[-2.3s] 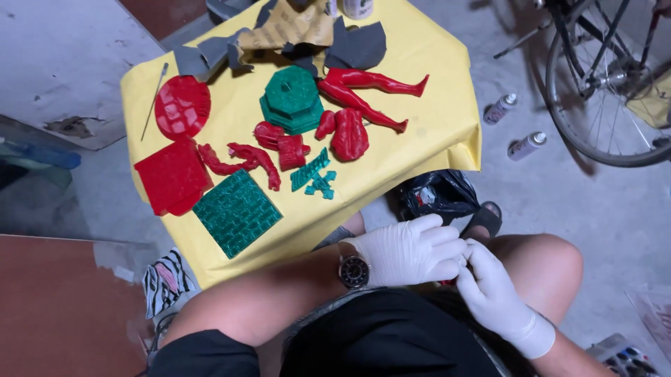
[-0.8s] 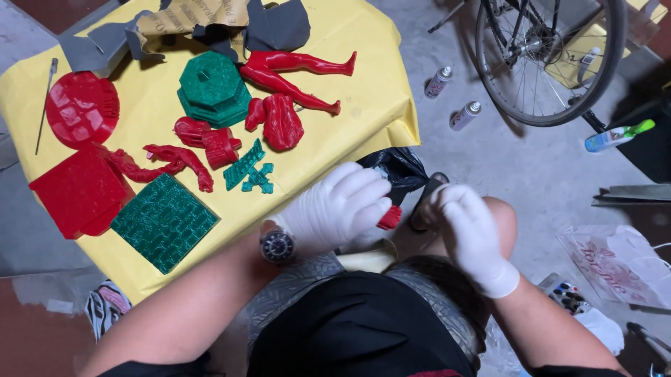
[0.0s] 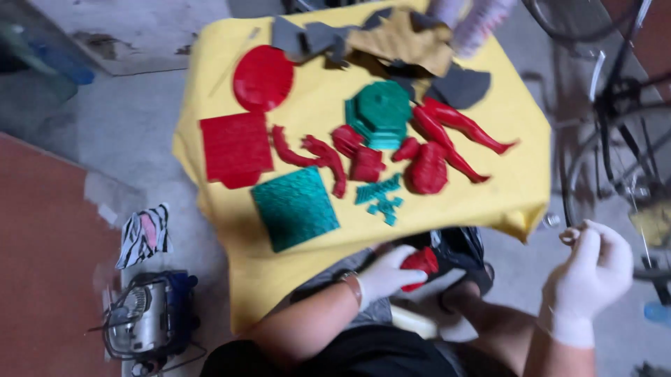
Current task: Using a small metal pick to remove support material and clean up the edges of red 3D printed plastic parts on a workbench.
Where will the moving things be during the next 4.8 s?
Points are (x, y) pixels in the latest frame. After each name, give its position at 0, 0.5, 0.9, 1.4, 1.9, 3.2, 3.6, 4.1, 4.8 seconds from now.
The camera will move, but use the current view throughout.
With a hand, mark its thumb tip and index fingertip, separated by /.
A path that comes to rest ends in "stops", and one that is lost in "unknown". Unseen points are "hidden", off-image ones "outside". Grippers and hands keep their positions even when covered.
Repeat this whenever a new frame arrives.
red 3D printed torso part: (418, 267) (403, 267) (389, 262) (411, 266) (470, 313) (489, 320) (485, 319) (486, 317) (478, 310)
thin metal pick: (235, 62) (235, 62) (239, 64) (316, 72) (549, 354) (513, 331) (511, 340) (515, 340) (507, 328)
left hand: (424, 276)/(421, 255) (408, 268)/(412, 261) (394, 257)/(407, 256) (417, 268)/(426, 250) (476, 302)/(491, 302) (515, 341)/(496, 298) (512, 345)/(493, 298) (518, 342)/(495, 292) (513, 323)/(484, 285)
right hand: (574, 232)/(571, 226) (227, 93)/(224, 87) (233, 84)/(227, 89) (326, 92)/(301, 80) (545, 351)/(545, 337) (511, 334)/(508, 327) (508, 338)/(503, 331) (509, 338)/(502, 335) (502, 330)/(498, 329)

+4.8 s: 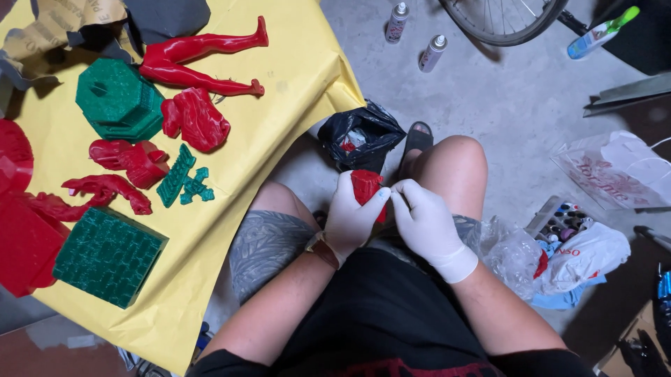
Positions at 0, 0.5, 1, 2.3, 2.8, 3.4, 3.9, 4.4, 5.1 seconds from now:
red 3D printed torso part: (367, 193) (366, 191) (371, 197) (362, 175) (365, 178) (364, 179) (371, 184) (372, 184) (371, 192)
thin metal pick: (394, 190) (395, 191) (438, 206) (429, 178) (393, 178) (435, 193) (441, 182) (395, 180) (431, 194)
left hand: (395, 183)/(363, 166) (389, 191)/(358, 178) (392, 206)/(364, 187) (378, 180)/(354, 162) (385, 181)/(358, 163) (385, 197)/(364, 164) (389, 193)/(366, 169) (390, 187)/(364, 169) (390, 193)/(375, 169)
right hand: (394, 194)/(391, 195) (396, 198)/(402, 201) (404, 200)/(412, 204) (392, 174)/(395, 178) (389, 180)/(393, 178) (397, 187)/(400, 191) (403, 183)/(408, 185) (395, 187)/(398, 187) (396, 190)/(402, 193)

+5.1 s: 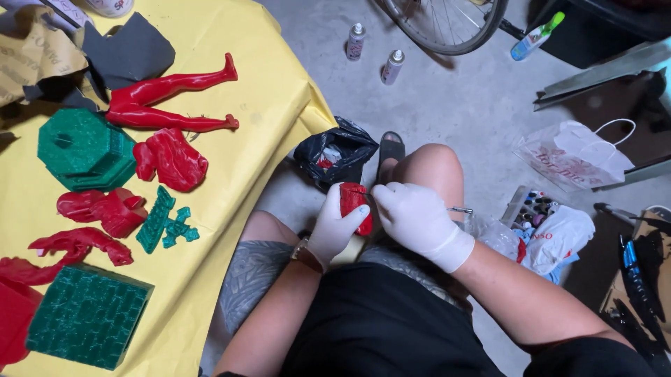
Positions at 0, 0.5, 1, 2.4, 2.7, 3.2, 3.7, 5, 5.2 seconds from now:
red 3D printed torso part: (355, 206) (360, 205) (364, 209) (329, 186) (323, 189) (321, 185) (323, 185) (331, 179) (331, 177)
thin metal pick: (413, 201) (421, 195) (420, 173) (389, 164) (383, 169) (380, 169) (387, 174) (402, 156) (407, 171)
left hand: (374, 205)/(356, 183) (374, 208)/(358, 193) (377, 222)/(359, 199) (334, 181)/(333, 151) (343, 179)/(319, 153) (344, 176)/(312, 152) (345, 183)/(314, 157) (353, 181)/(321, 164) (348, 176)/(315, 157)
right hand: (379, 202)/(386, 204) (385, 199)/(387, 200) (394, 193)/(396, 192) (348, 174)/(347, 161) (341, 170)/(341, 160) (342, 172)/(346, 173) (347, 173)/(352, 177) (361, 181)/(363, 172) (357, 180)/(366, 176)

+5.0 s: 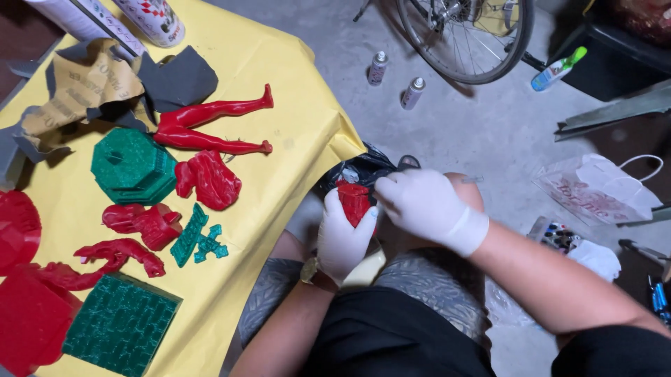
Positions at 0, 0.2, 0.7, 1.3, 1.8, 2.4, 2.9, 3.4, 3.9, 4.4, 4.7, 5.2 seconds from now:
red 3D printed torso part: (354, 204) (354, 203) (361, 212) (360, 216) (351, 209) (355, 212) (358, 217) (362, 221) (362, 224) stops
thin metal pick: (425, 186) (430, 201) (431, 194) (421, 178) (429, 210) (384, 206) (380, 211) (415, 214) (396, 215) (406, 212) (404, 210) (401, 205)
left hand: (376, 208)/(345, 189) (371, 203)/(340, 183) (376, 219)/(346, 191) (380, 226)/(352, 194) (373, 216)/(345, 185) (374, 215)/(342, 190) (377, 216)/(342, 192) (383, 222)/(357, 195) (379, 225)/(361, 197) (391, 226)/(362, 198) stops
right hand: (383, 208)/(386, 199) (380, 206)/(389, 203) (388, 205)/(394, 200) (387, 207)/(391, 204) (383, 215)/(391, 219) (377, 213)/(382, 217) (381, 209)/(379, 215) (378, 215)/(390, 220) (377, 213)/(381, 217) stops

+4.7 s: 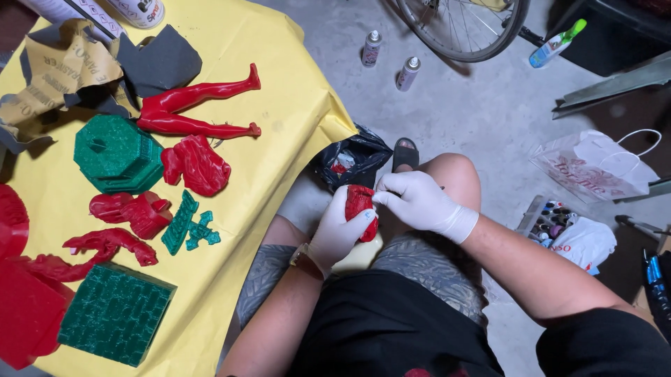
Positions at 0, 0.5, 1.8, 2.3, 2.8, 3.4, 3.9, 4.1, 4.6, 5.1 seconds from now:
red 3D printed torso part: (361, 212) (360, 212) (365, 211) (362, 210) (377, 217) (377, 215) (377, 212) (373, 214) (375, 213) (366, 207)
thin metal pick: (402, 192) (399, 188) (399, 185) (389, 182) (394, 190) (394, 187) (395, 178) (395, 184) (397, 180) (384, 171)
left hand: (387, 211)/(358, 180) (385, 207)/(357, 184) (380, 206)/(367, 185) (391, 202)/(362, 182) (391, 217)/(379, 186) (395, 218)/(378, 186) (395, 212)/(376, 183) (387, 209)/(375, 181) (391, 218)/(378, 180) (379, 208)/(368, 177)
right hand: (375, 195)/(380, 200) (372, 195)/(379, 199) (373, 196)/(379, 202) (378, 196)/(375, 179) (381, 193)/(376, 189) (386, 187)/(378, 186) (387, 177)/(378, 177) (377, 188)/(373, 183) (382, 179)/(376, 185) (374, 171)/(368, 181)

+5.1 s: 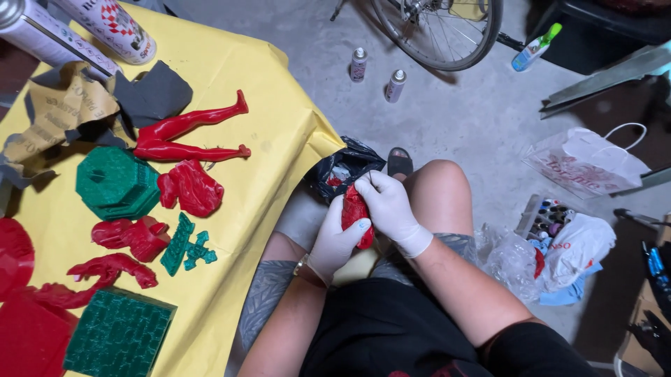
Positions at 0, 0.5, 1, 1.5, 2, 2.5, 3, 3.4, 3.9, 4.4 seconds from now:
red 3D printed torso part: (356, 217) (350, 222) (351, 215) (355, 222) (328, 206) (312, 236) (326, 214) (335, 194) (334, 169) (313, 178)
thin metal pick: (371, 181) (370, 193) (374, 184) (397, 142) (402, 149) (377, 157) (384, 182) (371, 199) (379, 185) (353, 193)
red support material fragment: hidden hidden hidden (377, 132) (389, 130) (354, 164) hidden hidden hidden hidden
left hand: (368, 217)/(357, 188) (365, 221)/(356, 193) (364, 214)/(345, 182) (371, 228)/(353, 194) (354, 223)/(326, 184) (325, 239)/(307, 216) (331, 222)/(324, 190) (327, 206)/(329, 174) (327, 202)/(287, 155) (311, 187)/(297, 150)
right hand: (361, 182)/(357, 191) (349, 201)/(349, 198) (350, 186)/(348, 181) (386, 128)/(385, 136) (401, 124)/(398, 140) (359, 156)/(370, 158) (374, 167)/(362, 167) (360, 199)/(347, 195) (364, 185)/(359, 179) (340, 197)/(344, 176)

